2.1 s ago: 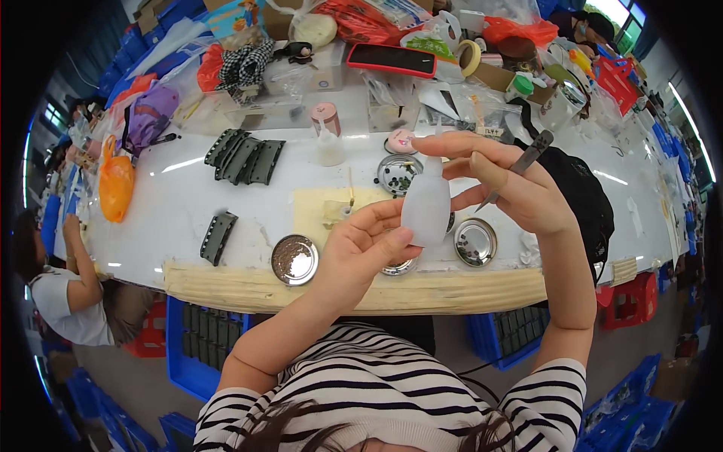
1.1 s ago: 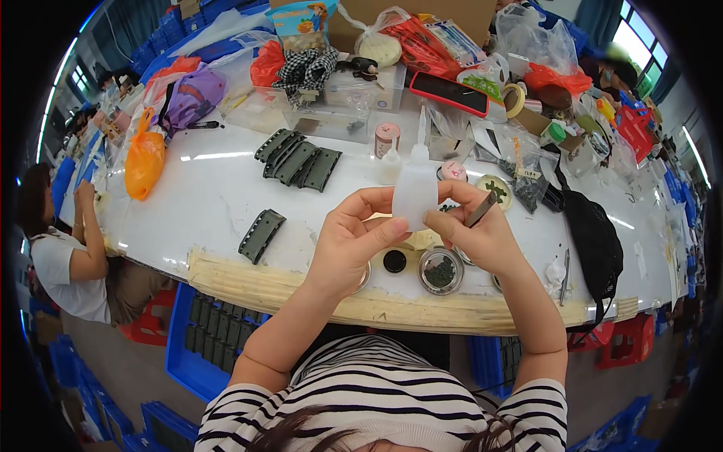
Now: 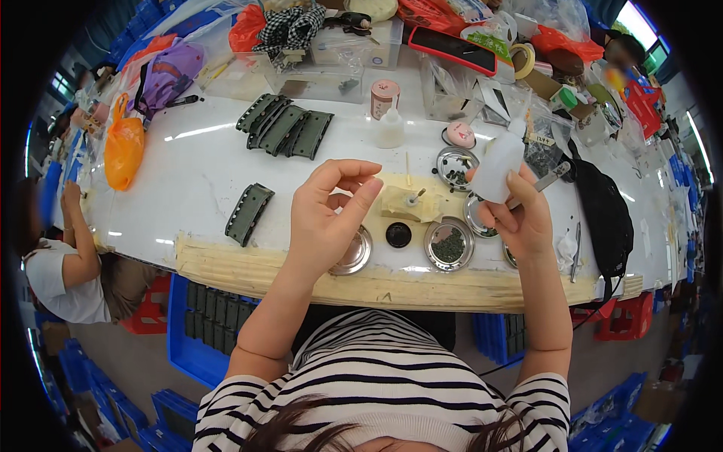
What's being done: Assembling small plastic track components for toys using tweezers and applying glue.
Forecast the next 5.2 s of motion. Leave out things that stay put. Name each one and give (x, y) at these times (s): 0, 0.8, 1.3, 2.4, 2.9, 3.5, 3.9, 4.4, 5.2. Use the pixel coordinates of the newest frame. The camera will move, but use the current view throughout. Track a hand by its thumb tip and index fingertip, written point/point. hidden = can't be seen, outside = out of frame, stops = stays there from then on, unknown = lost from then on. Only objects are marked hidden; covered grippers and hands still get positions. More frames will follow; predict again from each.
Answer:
translucent squeeze glue bottle: (499, 165) (483, 208) (467, 202) (459, 156) (451, 185) (483, 189) (476, 166) (449, 138) (410, 307)
metal tweezers: (542, 183) (503, 227) (482, 227) hidden (471, 225) (513, 207) (517, 181) (493, 139) (460, 293)
thin applicator needle: (419, 194) (397, 183) (382, 176) (363, 172) (376, 177) (406, 195) stops
left hand: (376, 186)/(375, 169) (418, 190)/(415, 180) (369, 162)/(371, 159) (350, 157)/(351, 157) (364, 163)/(365, 159) (395, 189)/(396, 183) (404, 197)/(408, 186) (385, 180)/(380, 165) (388, 330)/(401, 307)
right hand: (510, 174)/(483, 151) (486, 220)/(490, 203) (483, 212)/(481, 198) (457, 183)/(460, 177) (487, 186)/(483, 180) (486, 208)/(487, 183) (477, 176)/(464, 163) (452, 141)/(437, 131) (416, 323)/(409, 301)

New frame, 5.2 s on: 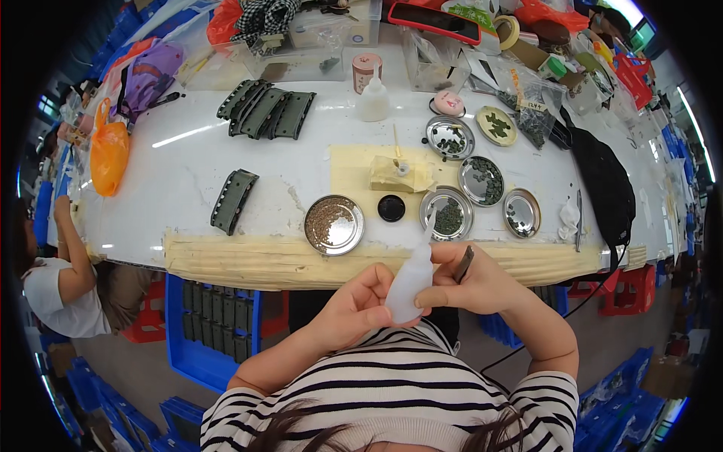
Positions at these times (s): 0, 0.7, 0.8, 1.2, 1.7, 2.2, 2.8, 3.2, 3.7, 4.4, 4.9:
translucent squeeze glue bottle: (410, 285) (390, 309) (395, 309) (394, 306) (389, 307) (397, 309) (400, 327) (400, 324) (388, 315) (381, 312) (383, 311)
metal tweezers: (463, 266) (453, 306) (453, 308) (440, 304) hidden hidden (462, 338) (451, 321) (578, 244) (566, 214) (554, 243)
crumpled white tissue: (568, 219) (568, 219) (568, 219) (568, 219) (568, 219) (580, 209) (420, 307) (423, 305) (577, 188) (550, 206) (550, 206)
left hand: (388, 310)/(401, 286) (391, 335)/(390, 296) (399, 337)/(394, 297) (406, 331)/(388, 296) (393, 327)/(389, 299) (399, 330)/(399, 302) (399, 344)/(404, 317) (398, 341)/(402, 317) (394, 332)/(390, 307) (387, 328)/(384, 305) (390, 323)/(390, 303)
right hand: (418, 302)/(409, 279) (424, 306)/(424, 291) (420, 316)/(422, 298) (409, 313)/(406, 296) (515, 239)/(513, 226) (583, 216)/(585, 205) (438, 327)/(419, 307) (425, 307)/(422, 299) (591, 171)/(591, 168) (574, 212)/(574, 202) (584, 212)/(587, 209)

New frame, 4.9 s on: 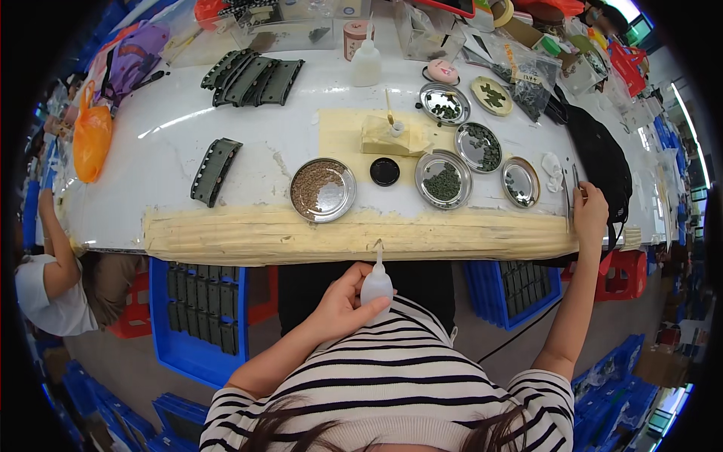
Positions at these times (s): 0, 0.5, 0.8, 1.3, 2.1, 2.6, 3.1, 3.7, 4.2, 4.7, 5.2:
translucent squeeze glue bottle: (376, 288) (381, 294) (385, 300) (386, 299) (387, 297) (380, 289) (377, 290) (395, 279) (456, 298) (465, 275) (469, 264)
slim craft knife: (577, 184) (501, 219) (415, 253) (410, 252) (408, 253) (441, 245) (562, 210) stops
left hand: (384, 301)/(383, 279) (389, 302)/(388, 286) (393, 307)/(393, 294) (395, 304)/(396, 292) (396, 304)/(394, 291) (390, 298)/(385, 283) (383, 298)/(381, 284) (399, 296)/(404, 258) (421, 324)/(436, 269) (412, 317)/(420, 293) (411, 318)/(416, 293)
right hand: (580, 187)/(583, 185) (527, 214)/(525, 192) (444, 275)/(419, 241) (443, 274)/(417, 233) (443, 281)/(416, 233) (461, 264)/(446, 223) (570, 209)/(565, 222) (495, 238)/(500, 220) (454, 309)/(456, 289) (467, 264)/(470, 252) (465, 269)/(473, 251)

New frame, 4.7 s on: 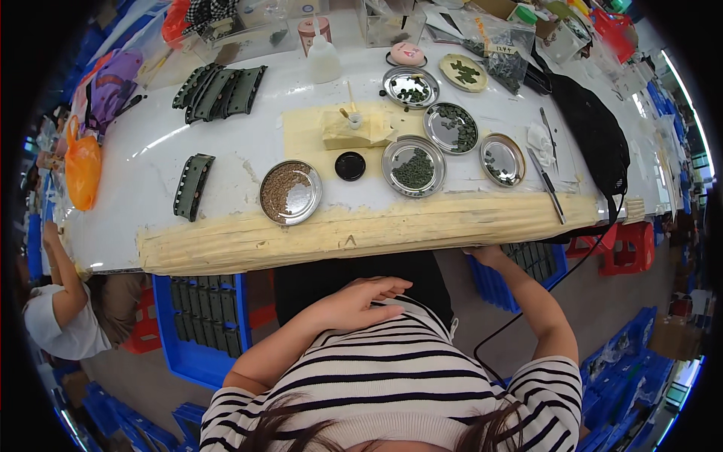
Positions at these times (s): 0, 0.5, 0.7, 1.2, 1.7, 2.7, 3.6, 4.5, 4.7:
translucent squeeze glue bottle: (460, 260) (467, 247) (468, 247) (467, 250) (486, 272) (411, 107) (391, 47) hidden hidden
thin applicator needle: (345, 114) (345, 114) (345, 114) (345, 114) (345, 114) (345, 114) hidden (323, 104) (323, 104)
left hand: (400, 311)/(408, 285) (399, 313)/(405, 286) (397, 313)/(405, 287) (397, 313)/(403, 286) (395, 311)/(404, 286) (277, 235)/(286, 224) (339, 122)/(337, 110) (305, 95)/(305, 90) (305, 94)/(304, 89)
right hand: (464, 248)/(466, 236) (463, 252)/(469, 233) (462, 252)/(467, 234) (464, 255)/(466, 243) (485, 279)/(488, 265) (440, 108)/(431, 95) (392, 84)/(380, 72) (367, 97)/(361, 87) (365, 97)/(362, 87)

